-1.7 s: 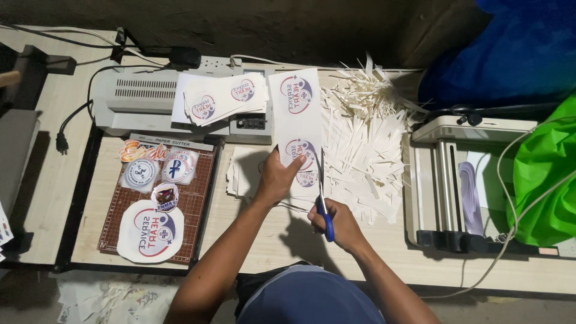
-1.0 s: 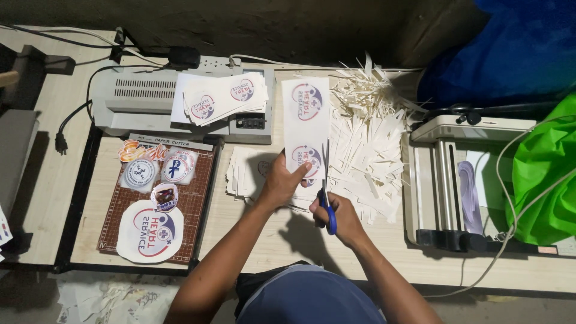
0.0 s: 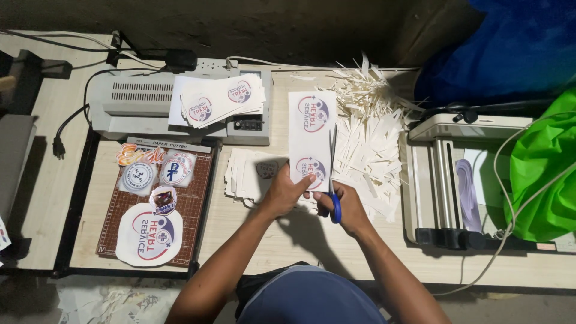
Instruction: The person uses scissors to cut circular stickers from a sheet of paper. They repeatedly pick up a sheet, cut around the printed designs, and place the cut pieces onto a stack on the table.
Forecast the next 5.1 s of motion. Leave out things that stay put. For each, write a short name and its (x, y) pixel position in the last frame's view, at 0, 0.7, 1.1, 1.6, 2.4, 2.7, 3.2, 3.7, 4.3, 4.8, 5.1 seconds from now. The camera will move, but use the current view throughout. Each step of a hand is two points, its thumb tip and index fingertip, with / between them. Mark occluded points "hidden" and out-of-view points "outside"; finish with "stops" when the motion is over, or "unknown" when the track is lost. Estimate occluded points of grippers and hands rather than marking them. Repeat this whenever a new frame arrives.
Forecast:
blue-handled scissors: (332, 182) (333, 180) (342, 171) (345, 162) (358, 165) (354, 166) (321, 203) (321, 198) (322, 197) (324, 195) (327, 187)
white sheet with two heart logos: (311, 141) (313, 144) (321, 155) (323, 157) (307, 159) (308, 141) (286, 116) (296, 121) (296, 118) (301, 123) (306, 130)
left hand: (313, 176)/(312, 167) (315, 179)/(313, 173) (319, 189)/(317, 179) (320, 191)/(318, 179) (275, 129)/(279, 123) (325, 175)/(317, 163) (294, 150)/(292, 141) (300, 155)/(299, 145) (300, 154)/(300, 144) (302, 157)/(302, 144) (307, 166)/(306, 154)
right hand: (314, 195)/(312, 197) (315, 188)/(317, 194) (323, 177)/(319, 177) (329, 172)/(328, 177) (335, 185)/(339, 184) (329, 174)/(328, 173) (307, 221)/(311, 218) (308, 214)/(311, 217) (308, 213)/(311, 217) (310, 210)/(314, 215) (310, 200)/(314, 206)

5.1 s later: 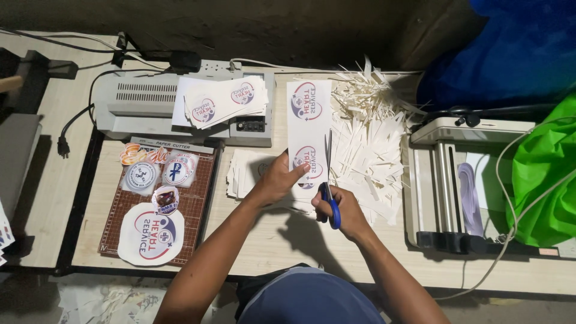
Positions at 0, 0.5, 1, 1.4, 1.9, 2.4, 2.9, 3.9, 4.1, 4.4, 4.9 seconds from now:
blue-handled scissors: (328, 187) (327, 189) (335, 178) (335, 178) (345, 178) (356, 171) (357, 190) (342, 177) (344, 181) (340, 190) (339, 197)
white sheet with two heart logos: (308, 131) (308, 131) (315, 143) (316, 142) (325, 154) (335, 164) (315, 180) (216, 97) (219, 98) stops
left hand: (309, 166)/(308, 154) (310, 165)/(310, 154) (313, 178)/(316, 168) (312, 176)/(315, 169) (318, 187)/(324, 178) (328, 195)/(332, 189) (293, 162)/(291, 164) (201, 113)/(201, 114) (202, 118)/(186, 119) (244, 157)/(239, 154) (265, 169)/(254, 156)
right hand: (312, 200)/(316, 206) (311, 198)/(318, 207) (317, 187)/(317, 192) (314, 183)/(317, 192) (327, 183)/(322, 180) (338, 180)/(336, 179) (336, 213)/(337, 207) (329, 192)/(328, 197) (330, 195)/(330, 199) (327, 203)/(326, 206) (327, 212)/(326, 215)

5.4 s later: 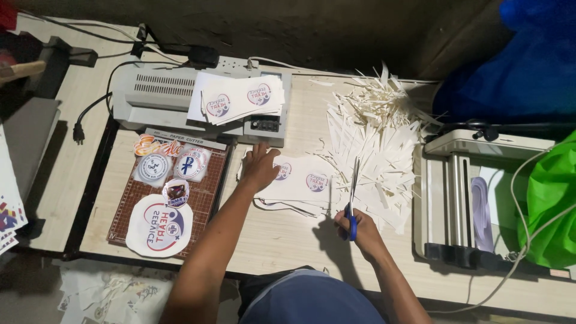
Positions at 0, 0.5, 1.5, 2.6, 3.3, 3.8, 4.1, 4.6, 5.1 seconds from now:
blue-handled scissors: (351, 202) (351, 202) (376, 176) (331, 201) (334, 198) (345, 194) (357, 190) (379, 183) (366, 177)
white sheet with two heart logos: (299, 177) (297, 177) (311, 175) (283, 155) (287, 153) (301, 155) (313, 158) (321, 152) (337, 146)
left hand: (279, 169)/(277, 153) (277, 163)/(274, 158) (285, 179)/(293, 170) (321, 160)/(321, 151) (326, 157)/(324, 148) (337, 167)/(335, 161) (347, 173)/(345, 165) (341, 187)/(341, 176) (332, 179)/(328, 165)
right hand: (337, 217)/(337, 220) (338, 217)/(337, 220) (353, 188)/(357, 192) (316, 218)/(318, 216) (319, 213)/(321, 218) (327, 209)/(330, 214) (337, 203)/(340, 210) (363, 196)/(357, 195) (345, 189)/(347, 191)

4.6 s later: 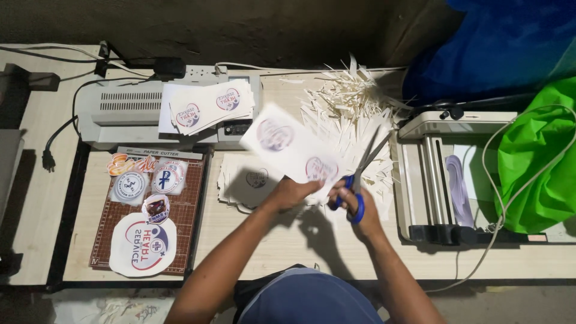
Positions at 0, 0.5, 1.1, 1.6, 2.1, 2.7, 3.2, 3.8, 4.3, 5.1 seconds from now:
blue-handled scissors: (356, 176) (344, 171) (316, 200) (318, 196) (321, 192) (321, 186) (329, 182) (330, 181) (338, 175) (376, 152)
white sheet with two heart logos: (295, 152) (311, 144) (287, 119) (287, 116) (297, 125) (298, 131) (306, 142) (306, 144) (316, 156) (313, 163)
left hand: (321, 184)/(321, 174) (310, 177)/(306, 164) (292, 155)/(287, 140) (294, 155)/(288, 140) (299, 163)/(291, 143) (299, 168)/(293, 150) (305, 180)/(301, 163) (307, 181)/(305, 164) (313, 191)/(309, 174) (264, 161)/(265, 148)
right hand: (342, 191)/(337, 190) (325, 185)/(327, 187) (302, 219)/(304, 219) (303, 214)/(307, 218) (306, 209)/(309, 213) (304, 202)/(311, 210) (310, 193)/(310, 197) (310, 191)/(311, 196) (319, 180)/(315, 178) (351, 170)/(355, 168)

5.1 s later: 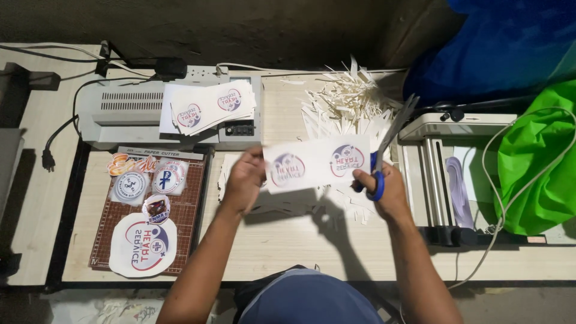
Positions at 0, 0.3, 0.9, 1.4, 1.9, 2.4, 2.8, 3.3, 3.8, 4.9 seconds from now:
blue-handled scissors: (380, 155) (352, 166) (315, 205) (317, 199) (321, 197) (327, 188) (349, 173) (335, 181) (316, 204) (322, 191)
white sheet with two heart logos: (317, 165) (294, 168) (262, 160) (264, 161) (270, 161) (278, 164) (300, 162) (299, 137) (286, 121) (302, 137)
left hand: (268, 163)/(269, 150) (311, 195)/(309, 173) (296, 160)/(290, 149) (299, 161)/(296, 152) (305, 166)/(303, 155) (311, 173)/(311, 166) (307, 198)/(309, 186) (305, 173)/(301, 165) (295, 160)/(290, 150) (305, 172)/(301, 158)
right hand: (355, 173)/(359, 171) (331, 179)/(330, 179) (301, 224)/(304, 222) (302, 216)/(307, 220) (306, 214)/(309, 218) (308, 204)/(316, 212) (329, 192)/(332, 189) (321, 194)/(321, 193) (301, 223)/(305, 224) (306, 206)/(310, 210)

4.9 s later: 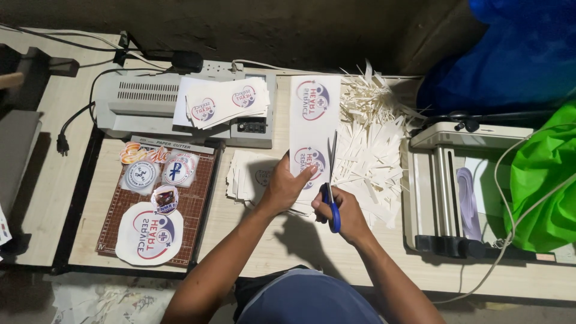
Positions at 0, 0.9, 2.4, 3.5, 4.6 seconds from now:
blue-handled scissors: (330, 187) (334, 183) (361, 178) (363, 171) (330, 191)
white sheet with two heart logos: (313, 132) (316, 137) (341, 165) (300, 166) (221, 101)
left hand: (314, 168)/(311, 154) (316, 174)/(313, 162) (336, 202)/(336, 191) (272, 173)/(272, 168) (213, 293)/(201, 291)
right hand: (313, 202)/(317, 206) (315, 197)/(318, 202) (343, 184)/(339, 182) (344, 182)/(347, 182) (318, 200)/(320, 207)

